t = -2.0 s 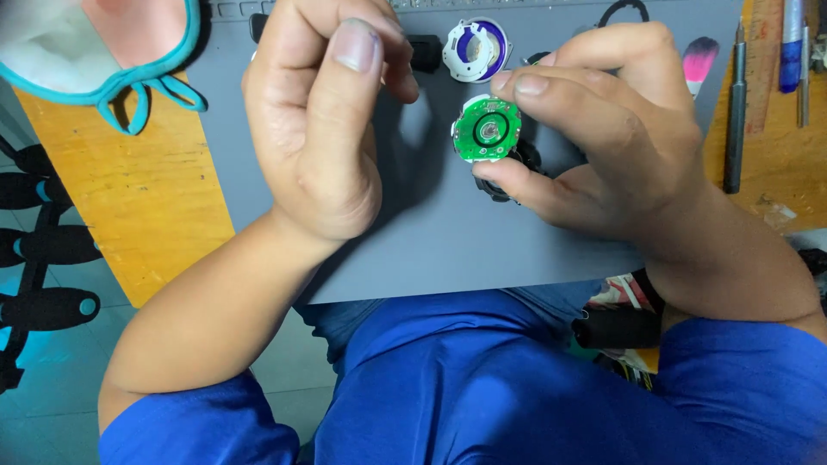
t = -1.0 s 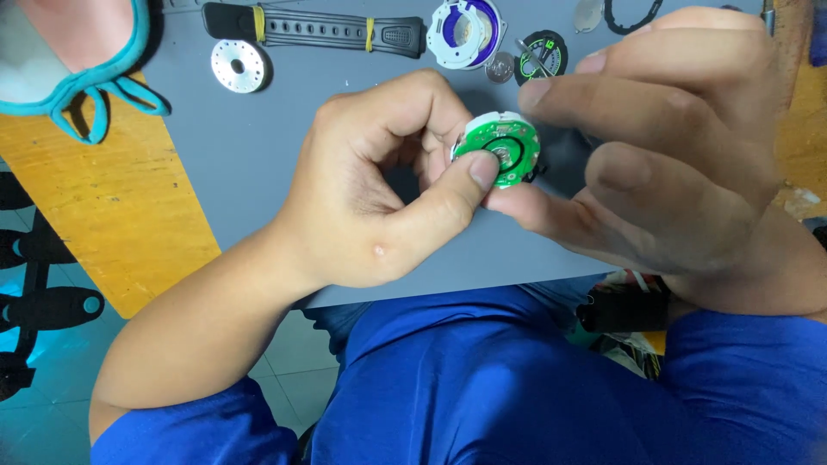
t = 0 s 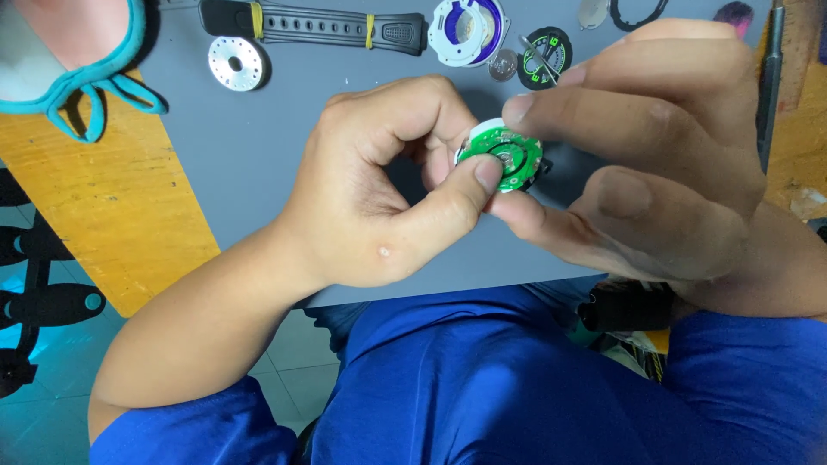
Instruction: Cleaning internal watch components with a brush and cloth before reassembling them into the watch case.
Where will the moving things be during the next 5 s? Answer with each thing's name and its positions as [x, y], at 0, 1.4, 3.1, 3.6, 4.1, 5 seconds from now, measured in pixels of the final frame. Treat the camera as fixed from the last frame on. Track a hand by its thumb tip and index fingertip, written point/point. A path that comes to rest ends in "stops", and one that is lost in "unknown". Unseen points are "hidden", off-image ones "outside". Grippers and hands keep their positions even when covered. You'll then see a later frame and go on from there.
round green circuit board watch module: [500, 158] [449, 114] [432, 138] stops
white plastic movement holder ring: [459, 31] [459, 31] [459, 31] hidden hidden outside
left hand: [492, 162]/[464, 175] [255, 332]/[368, 281] [311, 403]/[382, 353] [419, 82]/[351, 157] [546, 86]/[539, 101] [496, 45]/outside
right hand: [501, 193]/[604, 186] [442, 143]/[473, 54] unknown

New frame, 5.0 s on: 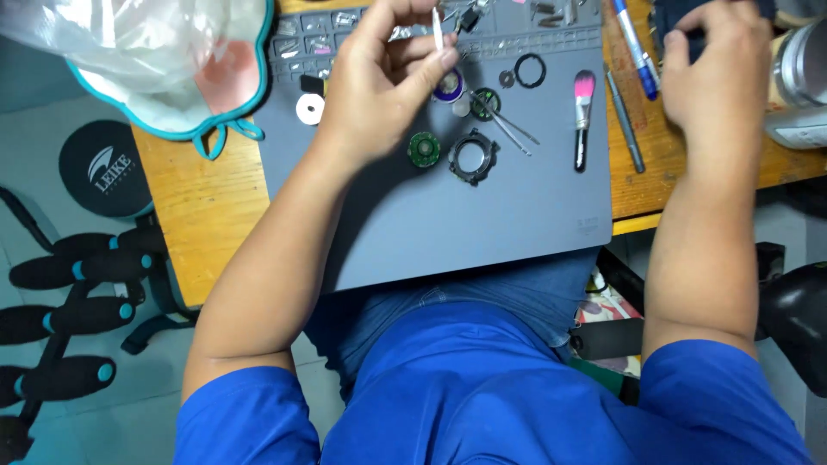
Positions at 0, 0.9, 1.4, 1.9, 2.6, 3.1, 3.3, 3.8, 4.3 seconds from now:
white plastic movement holder ring: [438, 28] [485, 108] [497, 88] [508, 70] hidden hidden hidden hidden hidden
dark navy cleaning cloth: [698, 23] [570, 13] [485, 62] [494, 68] [479, 66] [472, 70] stops
left hand: [449, 57]/[436, 17] [491, 117]/[487, 68] [457, 107]/[494, 54] [423, 121]/[458, 86] [461, 76]/[465, 61] [445, 68]/[459, 74] [447, 78]/[459, 80] [446, 80]/[446, 89] [438, 69]/[448, 70]
right hand: [677, 30]/[685, 27] [621, 36]/[620, 23] [493, 87]/[493, 96] [512, 41]/[531, 45] [493, 53]/[486, 70] [484, 57]/[473, 59] [493, 61]/[478, 69] [492, 73]/[483, 64] [496, 72]/[492, 82]

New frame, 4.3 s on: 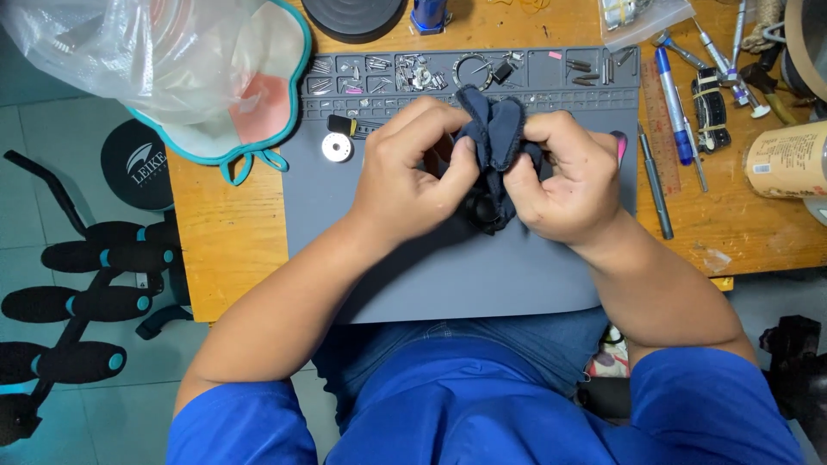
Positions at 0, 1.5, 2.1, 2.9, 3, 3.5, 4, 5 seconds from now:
white plastic movement holder ring: hidden hidden [489, 143] [490, 156] [489, 157] [491, 153] [480, 136] [470, 128]
dark navy cleaning cloth: [494, 149] [491, 149] [501, 133] [497, 142] [495, 142] [496, 143] [499, 143] [489, 140]
left hand: [463, 134]/[473, 137] [456, 139]/[463, 153] [455, 154]/[462, 147] [448, 162]/[472, 153] [450, 164]/[472, 149] [456, 164]/[458, 155] [471, 150]/[476, 139] [449, 130]/[472, 96]
right hand: [524, 138]/[519, 147] [515, 141]/[509, 135] [523, 143]/[541, 115] [514, 146]/[524, 130] [513, 147]/[522, 130] [515, 145]/[527, 121] [506, 144]/[523, 120] [506, 142]/[505, 124]

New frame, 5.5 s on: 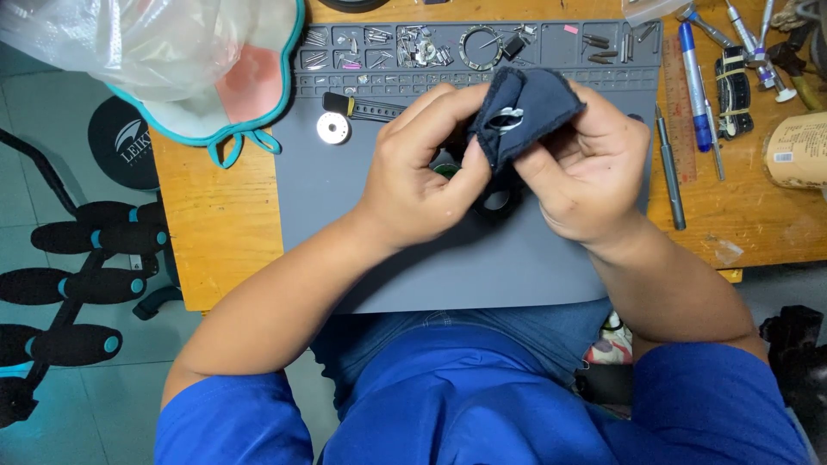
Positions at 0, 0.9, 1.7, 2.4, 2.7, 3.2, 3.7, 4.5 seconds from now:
white plastic movement holder ring: [507, 119] [529, 135] [510, 141] [517, 147] [517, 146] [516, 144] [507, 145] [512, 129]
dark navy cleaning cloth: [522, 116] [528, 128] [512, 135] [527, 161] [518, 161] [520, 159] [515, 172] [517, 145]
left hand: [484, 135]/[501, 94] [493, 153]/[502, 143] [485, 158]/[490, 150] [495, 169]/[497, 156] [490, 162]/[500, 151] [491, 167]/[502, 152] [493, 164]/[494, 159] [480, 160]/[510, 133]
right hand: [508, 134]/[521, 107] [548, 119]/[538, 128] [540, 136]/[529, 123] [544, 130]/[545, 153] [536, 131]/[549, 155] [534, 144]/[540, 150] [532, 136]/[562, 163] [529, 132]/[550, 122]

